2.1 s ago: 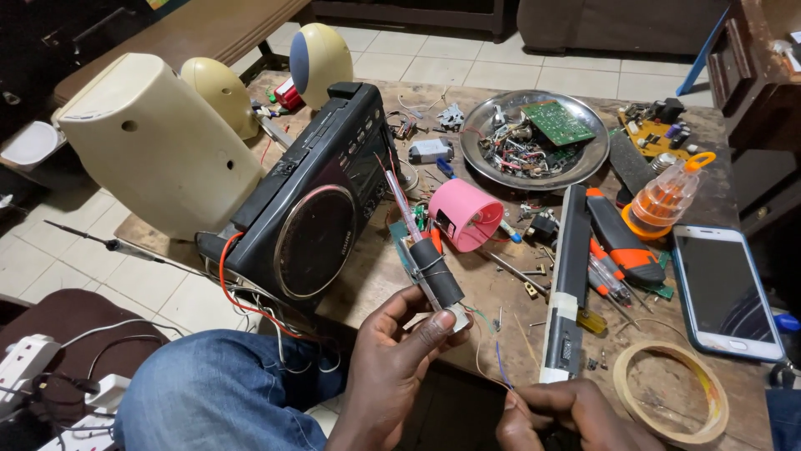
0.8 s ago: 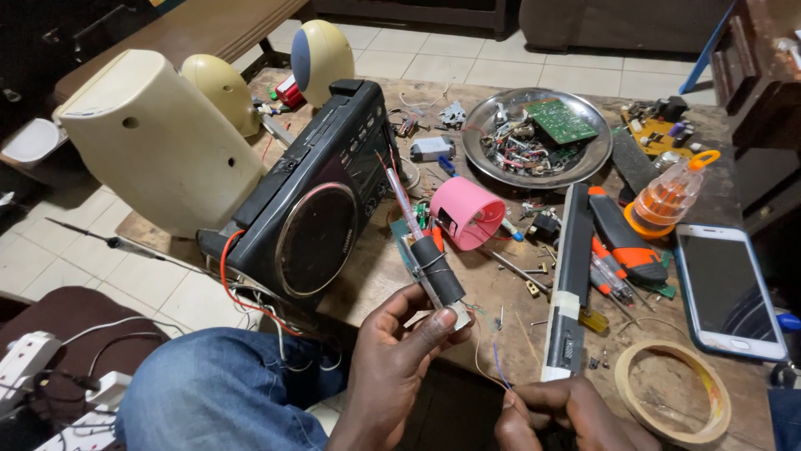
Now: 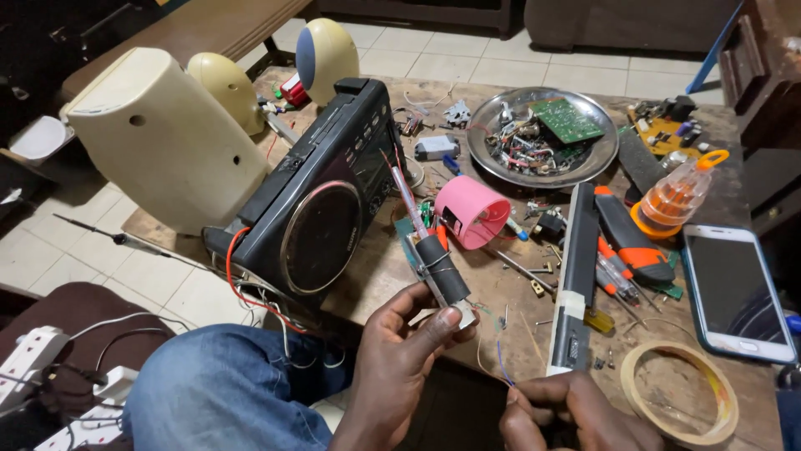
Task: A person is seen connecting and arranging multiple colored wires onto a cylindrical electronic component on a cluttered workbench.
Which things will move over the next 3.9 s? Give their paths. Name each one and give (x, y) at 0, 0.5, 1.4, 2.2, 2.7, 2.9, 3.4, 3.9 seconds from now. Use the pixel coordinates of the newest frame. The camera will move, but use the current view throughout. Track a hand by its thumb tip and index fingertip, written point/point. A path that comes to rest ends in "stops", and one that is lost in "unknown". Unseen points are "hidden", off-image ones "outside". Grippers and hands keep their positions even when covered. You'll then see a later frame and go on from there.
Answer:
black cylindrical component with clear tube and attached wires: (438, 263) (444, 291) (426, 313) (446, 327) (504, 373) (507, 377) (508, 377) (503, 372)
left hand: (454, 314)/(452, 289) (472, 351)/(450, 286) (445, 327)/(453, 301) (465, 328)/(488, 346) (530, 389)/(522, 365) (534, 401)/(522, 365) (534, 397)/(519, 367) (530, 391)/(513, 360)
right hand: (516, 398)/(515, 392) (553, 362)/(554, 363) (515, 375)/(505, 359) (524, 346)/(527, 338) (618, 294)/(598, 263) (613, 296)/(591, 278) (597, 278)/(600, 268) (598, 278)/(602, 266)

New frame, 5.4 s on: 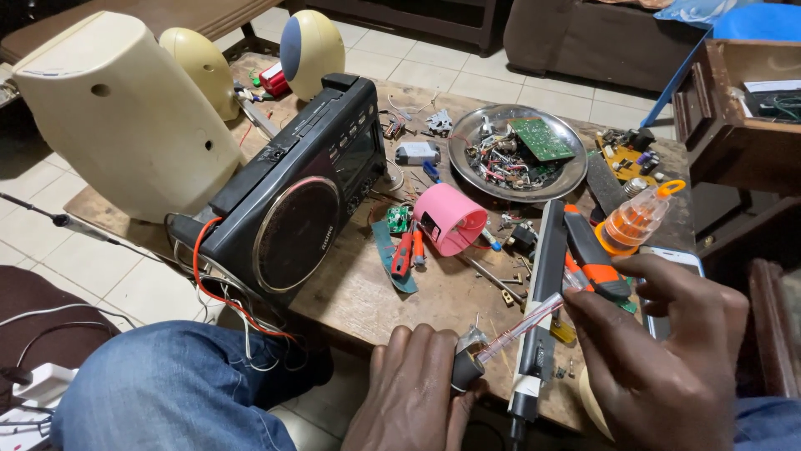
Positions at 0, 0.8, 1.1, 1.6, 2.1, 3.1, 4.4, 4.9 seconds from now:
left hand: (473, 395)/(462, 356) (481, 387)/(459, 363) (485, 389)/(461, 365) (490, 392)/(465, 368) (492, 399)/(470, 366) (482, 389)/(465, 362) (482, 393)/(466, 354) (474, 397)/(467, 354)
right hand: (574, 303)/(573, 288) (590, 307)/(613, 278) (581, 309)/(575, 299) (586, 311)/(584, 306) (579, 310)/(574, 300) (574, 315)/(578, 298) (572, 307)/(576, 299) (554, 312)/(555, 288)

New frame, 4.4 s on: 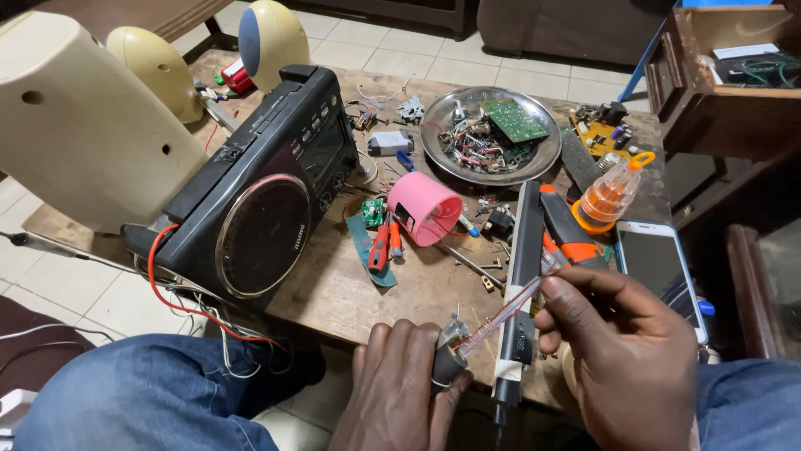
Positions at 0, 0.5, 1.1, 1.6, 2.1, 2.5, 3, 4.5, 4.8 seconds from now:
black cylindrical component with clear tube and attached wires: (449, 360) (449, 360) (445, 354) (431, 348) (382, 314) (400, 314) (409, 244) (407, 257) (409, 256)
left hand: (464, 381)/(446, 344) (456, 386)/(447, 343) (459, 376)/(446, 344) (461, 362)/(447, 341) (356, 289)/(416, 297) (382, 278)/(436, 297) (405, 223)/(417, 229) (412, 247)/(416, 249) (412, 246)/(417, 251)
right hand: (547, 288)/(551, 279) (528, 295)/(528, 270) (542, 296)/(552, 284) (525, 304)/(528, 288) (450, 359)/(456, 318) (463, 341)/(463, 337) (477, 331)/(476, 327) (454, 344)/(450, 348) (452, 349)/(447, 350)

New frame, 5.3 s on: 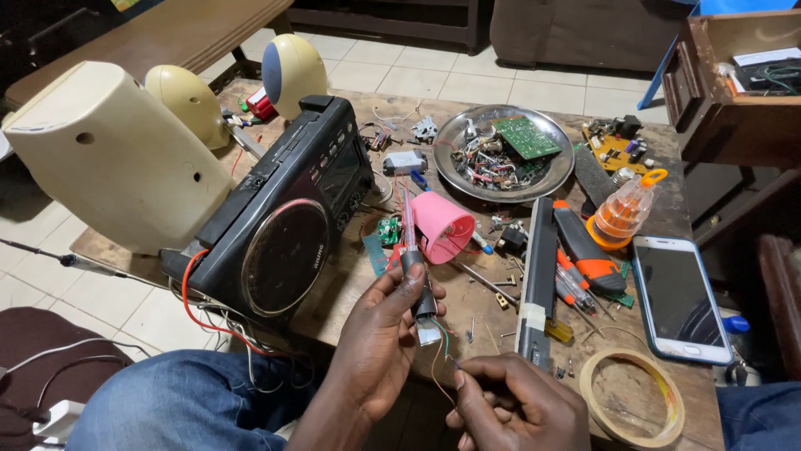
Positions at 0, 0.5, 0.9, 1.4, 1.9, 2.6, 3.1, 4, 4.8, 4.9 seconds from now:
black cylindrical component with clear tube and attached wires: (417, 278) (418, 279) (418, 280) (421, 283) (420, 284) (417, 281) (418, 280) (417, 279) (413, 280) (394, 275)
left hand: (421, 269)/(427, 272) (424, 274)/(416, 251) (422, 273)/(410, 241) (432, 286)/(392, 233) (431, 286)/(391, 232) (430, 282)/(395, 227) (430, 281)/(392, 227) (431, 281)/(395, 225) (423, 282)/(384, 227) (413, 284)/(371, 232)
right hand: (460, 371)/(455, 373) (459, 371)/(457, 375) (463, 371)/(457, 374) (461, 373)/(460, 376) (465, 370)/(464, 375) (469, 369)/(466, 374) (469, 369)/(466, 377) (470, 373)/(465, 375) (484, 365)/(480, 365) (515, 352)/(513, 352)

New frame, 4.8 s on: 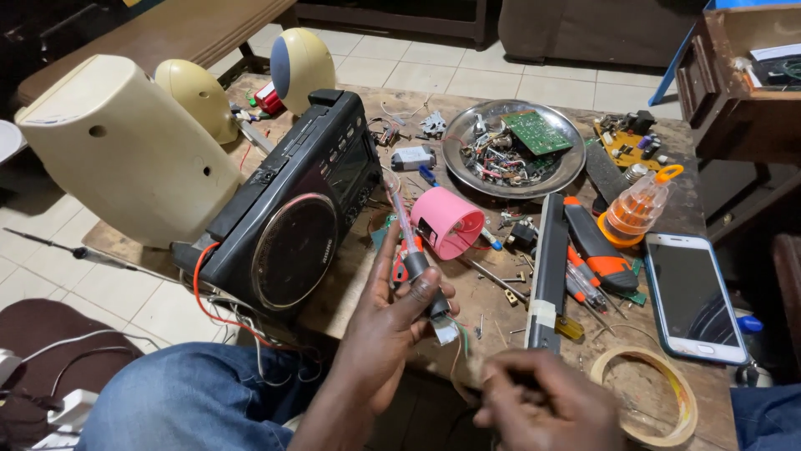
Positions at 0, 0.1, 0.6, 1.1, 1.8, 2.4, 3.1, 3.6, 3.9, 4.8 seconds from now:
black cylindrical component with clear tube and attached wires: (423, 276) (404, 271) (413, 273) (428, 278) stops
left hand: (434, 278)/(395, 222) (423, 280)/(382, 227) (422, 272)/(401, 231) (439, 278)/(417, 233) stops
right hand: (493, 362)/(489, 362) (525, 350)/(523, 350) (507, 357)/(507, 359) (491, 364)/(486, 370) (487, 370)/(484, 372) (478, 376)/(477, 379) stops

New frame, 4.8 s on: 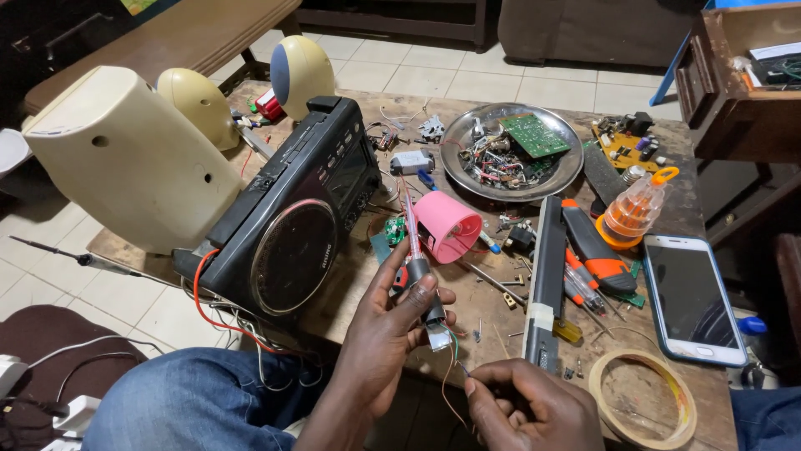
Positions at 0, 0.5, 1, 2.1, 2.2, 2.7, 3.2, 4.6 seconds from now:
black cylindrical component with clear tube and attached wires: (423, 283) (423, 283) (423, 283) (439, 303) (439, 303) (423, 290) (418, 288) (413, 287)
left hand: (431, 281)/(410, 239) (432, 282)/(410, 239) (433, 281)/(409, 239) (457, 309)/(408, 236) (456, 308)/(409, 236) (440, 296)/(392, 231) (433, 292)/(387, 231) (429, 288)/(383, 233)
right hand: (473, 381)/(472, 383) (472, 383)/(472, 382) (473, 382)/(472, 384) (501, 360)/(499, 364) (501, 360)/(497, 366) (486, 378)/(485, 382) (481, 386)/(479, 392) (487, 375)/(482, 381)

